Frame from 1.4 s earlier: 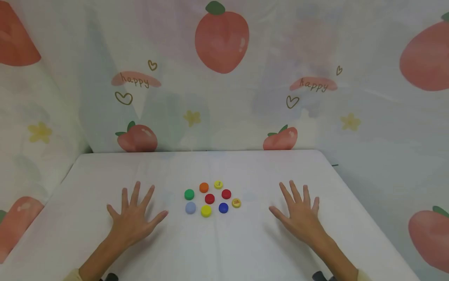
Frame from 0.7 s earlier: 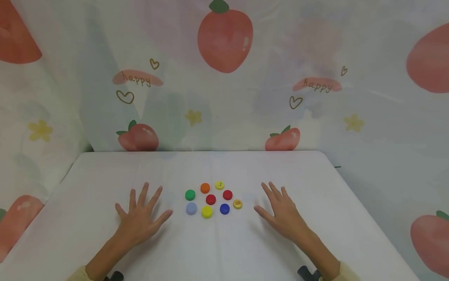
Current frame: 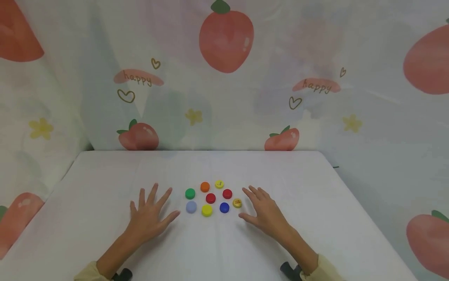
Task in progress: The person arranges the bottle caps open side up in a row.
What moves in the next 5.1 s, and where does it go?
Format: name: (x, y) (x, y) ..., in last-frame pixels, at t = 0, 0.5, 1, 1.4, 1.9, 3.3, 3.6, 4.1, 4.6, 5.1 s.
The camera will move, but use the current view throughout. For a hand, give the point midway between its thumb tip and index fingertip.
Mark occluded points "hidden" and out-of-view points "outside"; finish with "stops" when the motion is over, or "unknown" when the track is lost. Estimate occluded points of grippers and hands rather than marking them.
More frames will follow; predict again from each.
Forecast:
left hand: (183, 200) (187, 200) (188, 203) (189, 200) (191, 203) (195, 211) (196, 212) (194, 210) (196, 209) (193, 204)
right hand: (249, 202) (239, 200) (229, 200) (221, 201) (212, 201) (201, 207) (200, 207) (199, 206) stops

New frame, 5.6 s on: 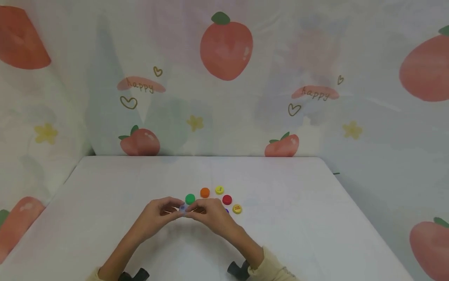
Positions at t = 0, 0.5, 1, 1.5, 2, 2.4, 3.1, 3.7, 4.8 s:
pale blue bottle cap: (184, 209) (179, 210) (173, 222) (167, 233) (158, 239) (152, 240) stops
left hand: (193, 208) (188, 210) (182, 221) (177, 232) (168, 239) (162, 240) (159, 238) (169, 203) (202, 210)
right hand: (194, 214) (189, 212) (183, 221) (184, 230) (188, 227) (191, 222) (204, 208) (215, 201) (219, 209)

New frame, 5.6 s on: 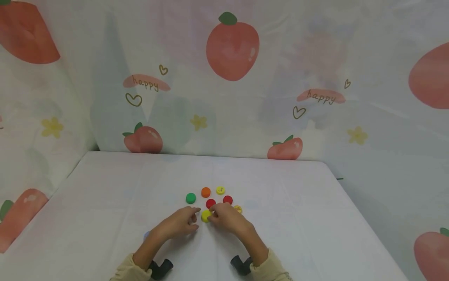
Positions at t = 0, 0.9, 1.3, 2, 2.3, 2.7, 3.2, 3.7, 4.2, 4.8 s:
large plain yellow bottle cap: (206, 215) (205, 222) (204, 221) (194, 209) (191, 214) (186, 221) (175, 225) (164, 236) stops
left hand: (209, 219) (211, 224) (210, 220) (203, 209) (199, 213) (195, 220) (186, 225) (174, 237) (172, 236) (178, 227)
right hand: (217, 216) (214, 224) (214, 221) (205, 208) (201, 214) (196, 223) (196, 218) (196, 216) (200, 214) (209, 209)

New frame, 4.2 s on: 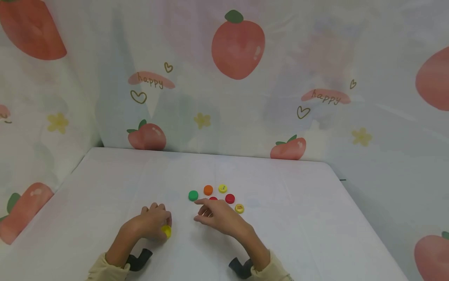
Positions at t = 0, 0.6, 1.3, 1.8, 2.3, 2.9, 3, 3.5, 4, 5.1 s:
left hand: (175, 232) (181, 224) (189, 195) (191, 192) (193, 189) (197, 189) (197, 191) (199, 194) (199, 196) (205, 196)
right hand: (203, 211) (212, 207) (211, 205) (209, 202) (205, 195) (204, 192) (204, 193) (203, 195) (202, 197) (206, 198)

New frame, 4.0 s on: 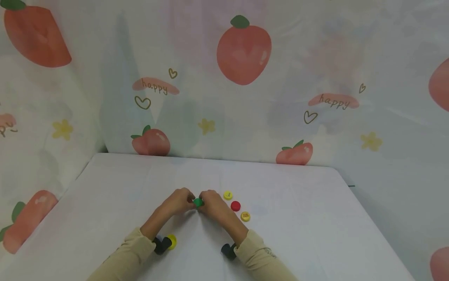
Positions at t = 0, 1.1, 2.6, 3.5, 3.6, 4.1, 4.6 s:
green bottle cap: (198, 202) (203, 203) (203, 209) (192, 223) (190, 227) (187, 238) (186, 240)
left hand: (204, 203) (210, 203) (209, 209) (202, 223) (201, 227) (198, 238) (196, 241)
right hand: (207, 204) (211, 206) (213, 213) (204, 223) (205, 222) (210, 216) (216, 212)

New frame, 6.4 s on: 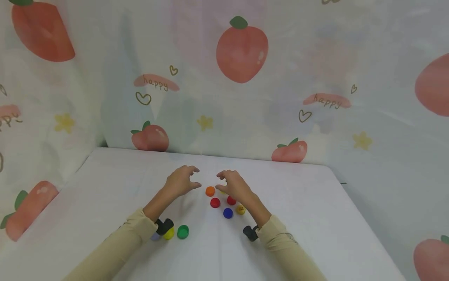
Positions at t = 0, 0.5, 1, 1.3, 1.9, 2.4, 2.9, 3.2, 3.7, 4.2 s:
orange bottle cap: (210, 191) (210, 191) (210, 191) (211, 191) (212, 187) (213, 183) (214, 182) (214, 183) (210, 193) (205, 209)
left hand: (208, 179) (213, 184) (215, 190) (216, 192) (218, 188) (220, 182) (221, 179) (222, 183) (216, 195) (212, 209)
right hand: (224, 182) (221, 186) (220, 191) (220, 191) (220, 188) (222, 185) (223, 182) (225, 183) (221, 196) (216, 212)

